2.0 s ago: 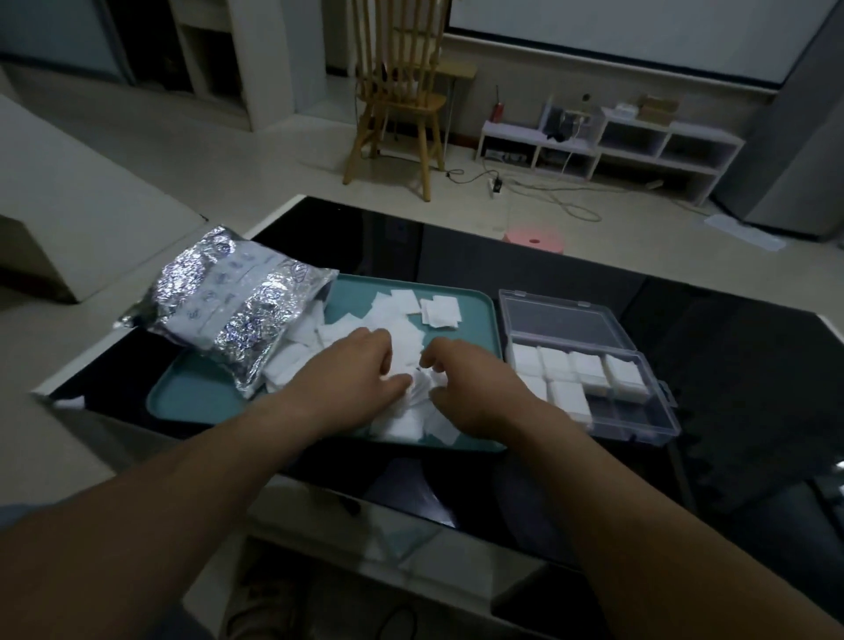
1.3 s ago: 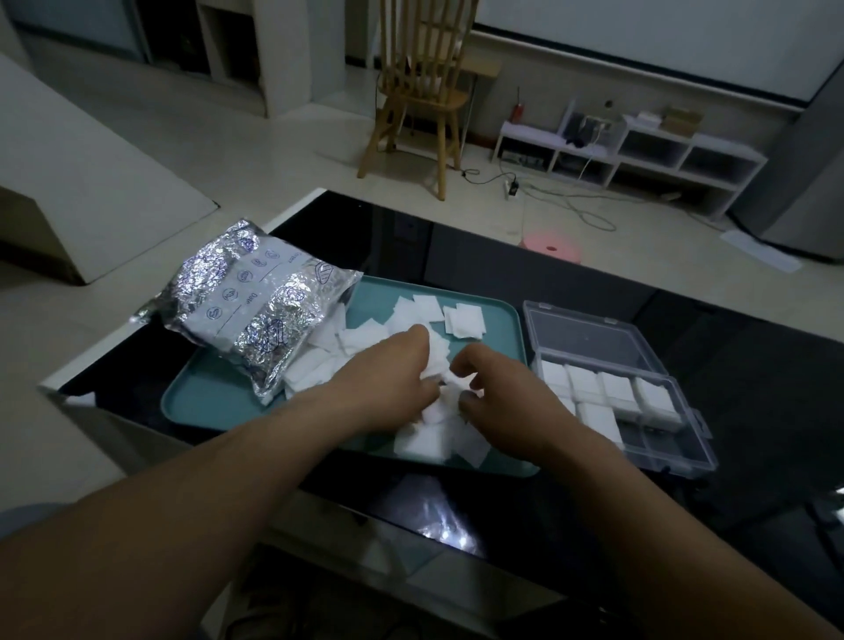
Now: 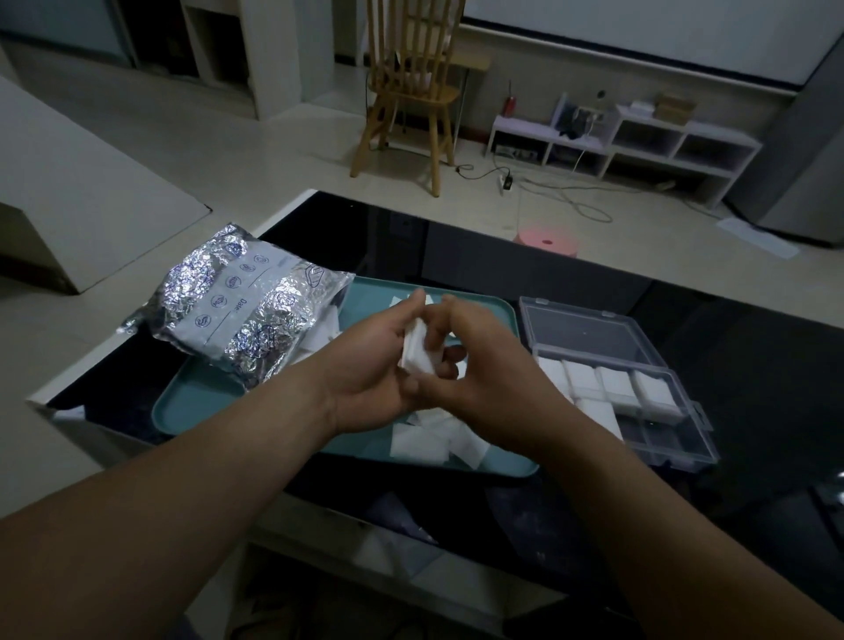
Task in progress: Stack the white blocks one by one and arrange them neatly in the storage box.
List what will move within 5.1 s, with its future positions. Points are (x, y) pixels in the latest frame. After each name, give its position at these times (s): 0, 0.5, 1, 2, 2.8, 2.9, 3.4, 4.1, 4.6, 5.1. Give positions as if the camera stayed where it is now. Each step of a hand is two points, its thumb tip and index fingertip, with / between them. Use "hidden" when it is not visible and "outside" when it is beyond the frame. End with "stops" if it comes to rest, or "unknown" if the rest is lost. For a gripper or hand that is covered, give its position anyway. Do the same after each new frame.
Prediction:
stack of white square pads: (418, 348) (385, 347) (388, 355) (434, 379) (444, 351) (434, 363) (437, 357) (407, 340) (416, 342) (435, 359)
left hand: (430, 293)/(472, 323) (413, 319)/(409, 321) (415, 329)/(419, 328) (461, 339)/(463, 354) (453, 306)/(443, 323) (454, 308)/(456, 327) (449, 311)/(483, 319) (431, 304)/(434, 300) (446, 302)/(451, 302) (450, 306)/(478, 333)
right hand: (406, 383)/(432, 345) (457, 419)/(432, 383) (444, 393)/(435, 393) (475, 320)/(464, 351) (456, 331)/(472, 331) (436, 336)/(457, 332) (426, 384)/(460, 349) (497, 331)/(490, 338) (471, 325)/(473, 338) (428, 392)/(455, 357)

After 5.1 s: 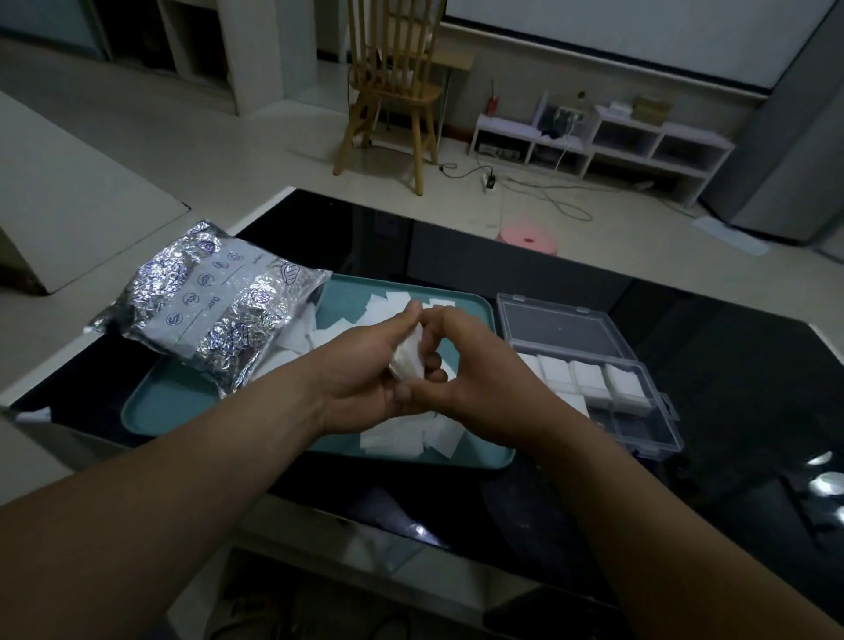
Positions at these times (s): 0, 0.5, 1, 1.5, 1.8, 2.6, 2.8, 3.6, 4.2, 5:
stack of white square pads: (407, 355) (465, 350) (424, 316) (414, 322) (413, 321) (487, 340) (507, 349) (550, 342) (558, 351) (608, 413)
left hand: (422, 303)/(450, 329) (461, 339)/(498, 335) (418, 317)/(433, 290) (406, 322)/(424, 300) (406, 317)/(425, 297) (468, 326)/(485, 322) (490, 335)/(504, 329) (538, 346)/(552, 356) (541, 341)/(550, 339) (582, 453)/(567, 430)
right hand: (401, 387)/(426, 352) (456, 383)/(478, 356) (486, 366)/(485, 370) (448, 420)/(463, 400) (437, 378)/(459, 375) (516, 341)/(504, 349) (538, 351)/(518, 366) (546, 354)/(536, 362) (559, 340)/(551, 359) (620, 410)/(630, 407)

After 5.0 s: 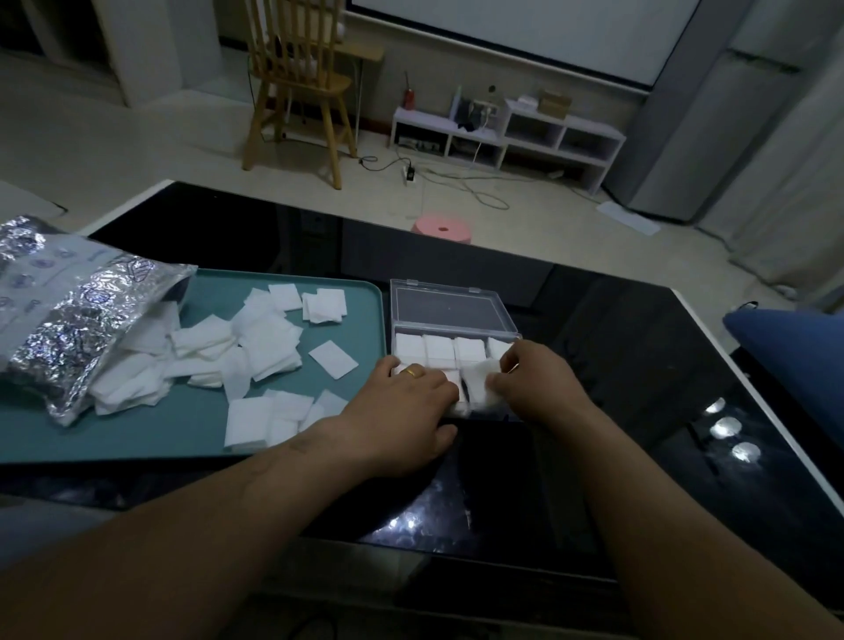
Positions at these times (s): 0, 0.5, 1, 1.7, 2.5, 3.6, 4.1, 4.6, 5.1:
stack of white square pads: (261, 421) (261, 421) (261, 421) (223, 425) (220, 403) (188, 382) (149, 319) (221, 331) (192, 336)
left hand: (454, 423)/(445, 403) (453, 426)/(447, 400) (454, 424)/(459, 388) (241, 415)/(241, 388) (239, 386)/(241, 386) (242, 336)/(243, 336) (202, 293)/(233, 279) (249, 282)/(293, 306) (261, 295)/(303, 310)
right hand: (494, 379)/(502, 375) (486, 367)/(489, 370) (481, 383)/(478, 383) (292, 394)/(293, 380) (292, 376)/(293, 384) (260, 347)/(253, 335) (276, 361)/(282, 368) (284, 324)/(282, 337) (243, 380)/(272, 340)

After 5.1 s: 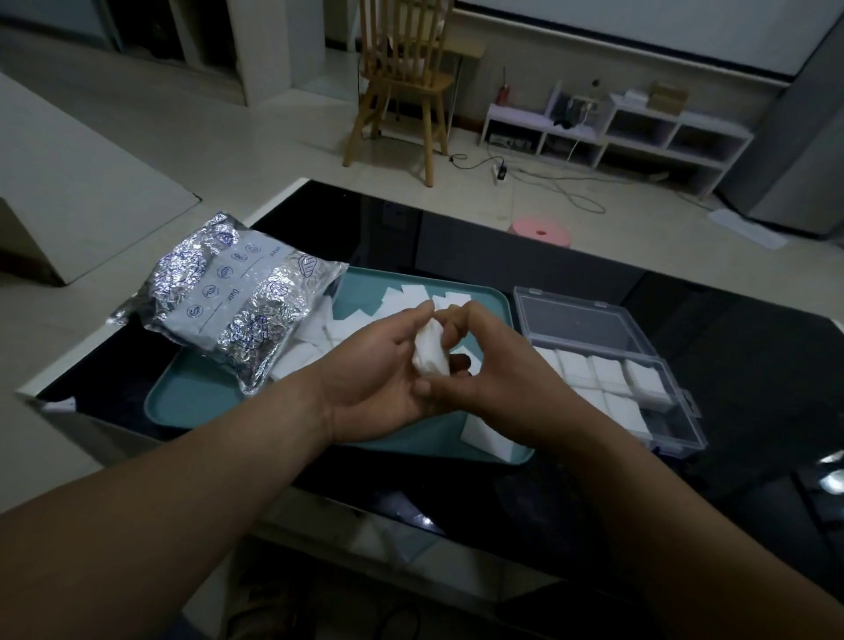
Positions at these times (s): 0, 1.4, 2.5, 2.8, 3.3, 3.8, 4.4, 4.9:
stack of white square pads: (430, 348) (378, 326) (425, 354) (395, 348) (381, 311) (402, 312) (417, 343) (405, 336)
small bunch of white pads: (454, 308) (454, 308) (454, 308) (454, 308) (452, 310) (481, 325) (460, 342) (500, 323)
left hand: (440, 304)/(474, 320) (407, 297)/(407, 299) (437, 309)/(443, 316) (410, 315)/(421, 324) (388, 285)/(392, 288) (434, 324)/(426, 316) (447, 346)/(427, 360) (431, 341)/(413, 352)
right hand: (423, 385)/(452, 349) (450, 368)/(471, 351) (433, 343)/(444, 347) (403, 346)/(405, 349) (451, 309)/(467, 308) (475, 332)/(467, 333) (497, 314)/(473, 327) (511, 305)/(499, 329)

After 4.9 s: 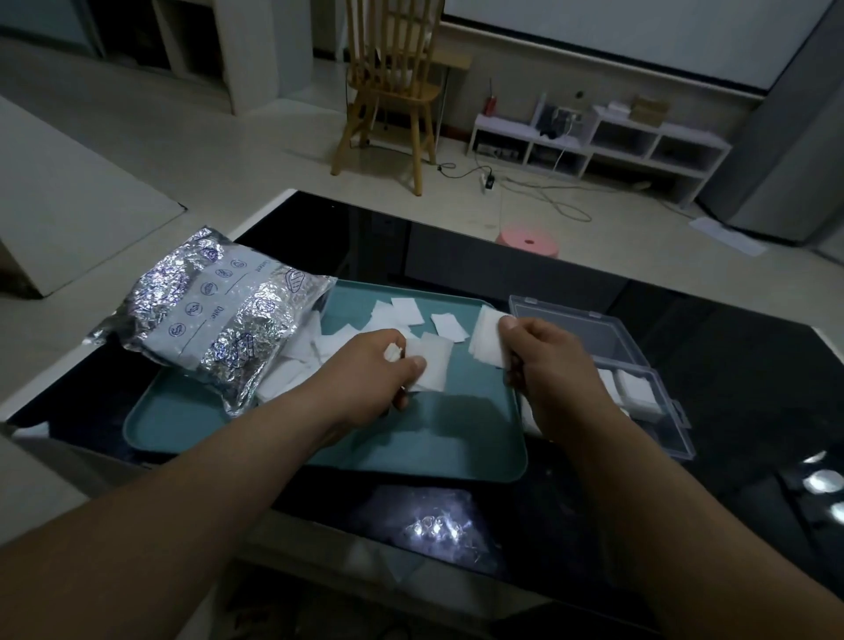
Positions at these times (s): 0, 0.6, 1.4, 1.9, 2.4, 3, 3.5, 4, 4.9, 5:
stack of white square pads: (394, 352) (395, 375) (445, 388) (460, 358) (568, 373) (669, 404) (657, 426) (654, 433) (658, 437) (657, 439)
small bunch of white pads: (491, 338) (433, 368) hidden hidden hidden hidden hidden hidden hidden hidden
left hand: (422, 357)/(403, 369) (420, 322)/(429, 344) (454, 328)/(487, 352) (455, 327)/(494, 351) (551, 372)/(570, 350) (638, 463)/(624, 440) (638, 468)/(617, 443) (641, 462)/(621, 437) (651, 456)/(632, 430) (649, 463)/(635, 433)
right hand: (501, 320)/(490, 344) (450, 349)/(446, 358) (425, 414)/(460, 380) (441, 398)/(471, 372) (562, 378)/(574, 379) (679, 405)/(686, 403) (670, 424)/(669, 418) (675, 419)/(671, 417) (673, 430)/(683, 420) (672, 429)/(682, 419)

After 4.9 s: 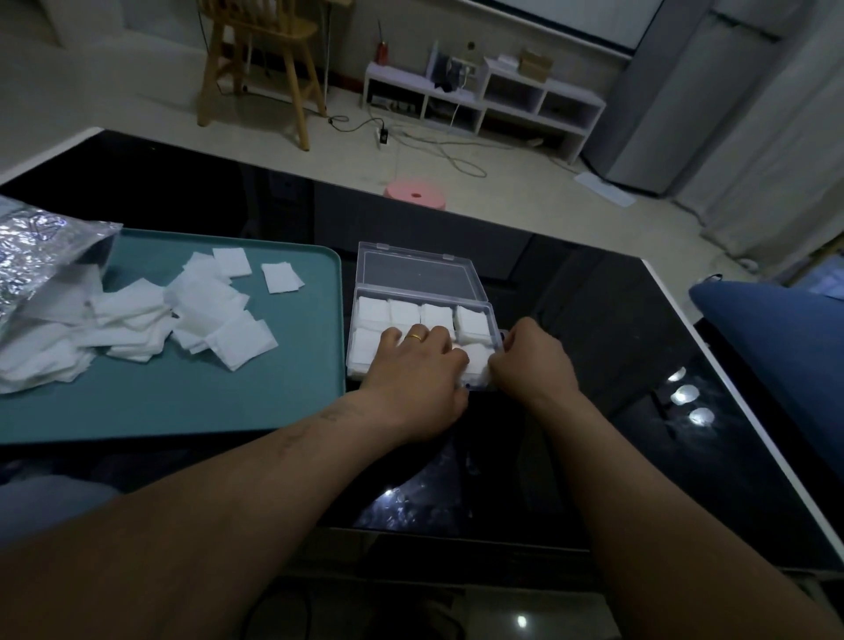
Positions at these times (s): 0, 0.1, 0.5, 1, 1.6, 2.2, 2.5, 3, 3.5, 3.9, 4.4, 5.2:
bunch of white square pads: (214, 310) (214, 310) (214, 310) (214, 310) (214, 310) (214, 310) (239, 328) (237, 341) (250, 304) (263, 304) (253, 285) (239, 279)
left hand: (468, 382)/(460, 360) (466, 388)/(462, 363) (462, 380)/(454, 349) (454, 385)/(455, 363) (429, 364)/(439, 341) (135, 305)/(142, 273) (208, 335)/(220, 290) (197, 319)/(200, 316) (220, 314)/(191, 304) (228, 315)/(208, 322) (194, 293)/(173, 301) (194, 249)/(194, 269)
right hand: (497, 356)/(507, 345) (496, 355)/(507, 345) (486, 352)/(517, 342) (485, 358)/(508, 342) (480, 332)/(517, 325) (217, 312)/(241, 284) (218, 336)/(237, 303) (237, 319)/(239, 318) (266, 326)/(268, 317) (260, 325)/(245, 319) (243, 296)/(253, 297) (256, 271)/(253, 286)

